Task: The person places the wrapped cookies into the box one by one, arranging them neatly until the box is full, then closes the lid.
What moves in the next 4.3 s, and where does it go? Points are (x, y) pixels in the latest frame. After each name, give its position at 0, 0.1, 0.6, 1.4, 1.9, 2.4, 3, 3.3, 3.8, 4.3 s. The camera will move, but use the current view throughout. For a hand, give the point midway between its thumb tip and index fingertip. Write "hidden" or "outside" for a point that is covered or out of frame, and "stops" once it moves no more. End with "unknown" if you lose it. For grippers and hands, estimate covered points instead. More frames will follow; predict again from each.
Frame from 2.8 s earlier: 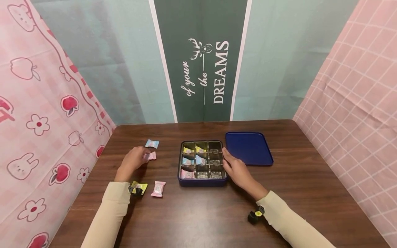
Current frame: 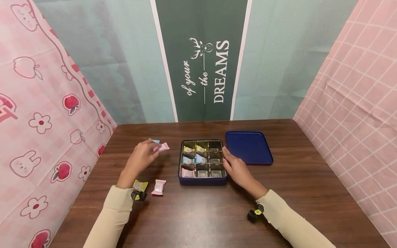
pink wrapped cookie: (163, 147) (163, 147) (166, 147) (171, 148) (176, 151) (180, 153) (185, 157) (188, 159) (193, 162) (199, 166)
left hand: (162, 150) (162, 150) (165, 149) (171, 151) (176, 154) (180, 156) (186, 160) (189, 161) (194, 165) (201, 169)

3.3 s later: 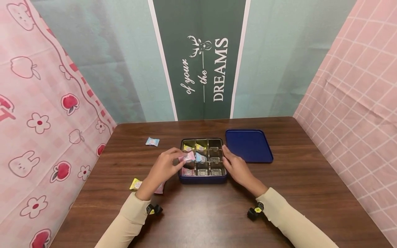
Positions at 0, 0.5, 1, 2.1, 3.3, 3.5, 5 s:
pink wrapped cookie: (188, 158) (193, 161) (198, 165) (202, 168) stops
left hand: (189, 160) (194, 163) (200, 167) (205, 171) (208, 171) (208, 171) (191, 171)

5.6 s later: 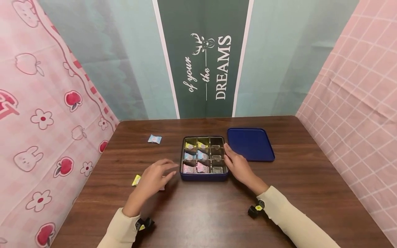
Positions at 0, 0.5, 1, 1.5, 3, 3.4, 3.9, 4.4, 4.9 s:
yellow wrapped cookie: (138, 180) (138, 180) (138, 180) (138, 180) (145, 182) (146, 182) (148, 180) (149, 176) (153, 169)
left hand: (179, 171) (167, 176) (158, 178) (154, 181) (148, 183) (146, 184) (147, 184) (147, 180) (152, 172)

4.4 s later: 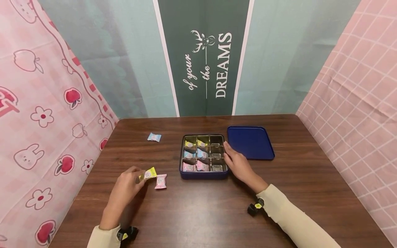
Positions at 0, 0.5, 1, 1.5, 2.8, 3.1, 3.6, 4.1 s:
yellow wrapped cookie: (148, 174) (153, 167) (160, 161) (171, 157) (188, 144) (193, 143) (198, 141) (202, 136)
left hand: (147, 178) (152, 170) (159, 164) (170, 160) (189, 147) (193, 146) (199, 142) (203, 137)

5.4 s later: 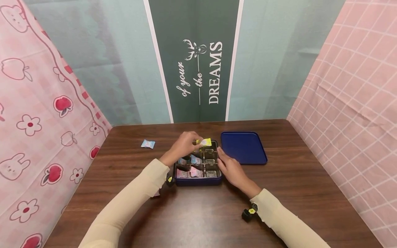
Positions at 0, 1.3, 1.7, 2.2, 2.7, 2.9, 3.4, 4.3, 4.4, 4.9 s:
yellow wrapped cookie: (204, 143) (209, 145) (210, 145) (211, 147) stops
left hand: (207, 144) (212, 146) (212, 145) (214, 147) (213, 148) (213, 147) (211, 146) (193, 140) (189, 138) (174, 140)

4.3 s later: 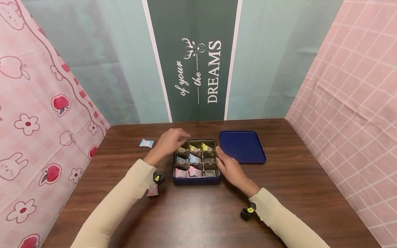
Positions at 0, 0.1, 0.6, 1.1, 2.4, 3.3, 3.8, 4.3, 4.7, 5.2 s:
left hand: (192, 139) (187, 138) (172, 139) (163, 142) (150, 142) (150, 149) (147, 147) (147, 148) (148, 146) (152, 143)

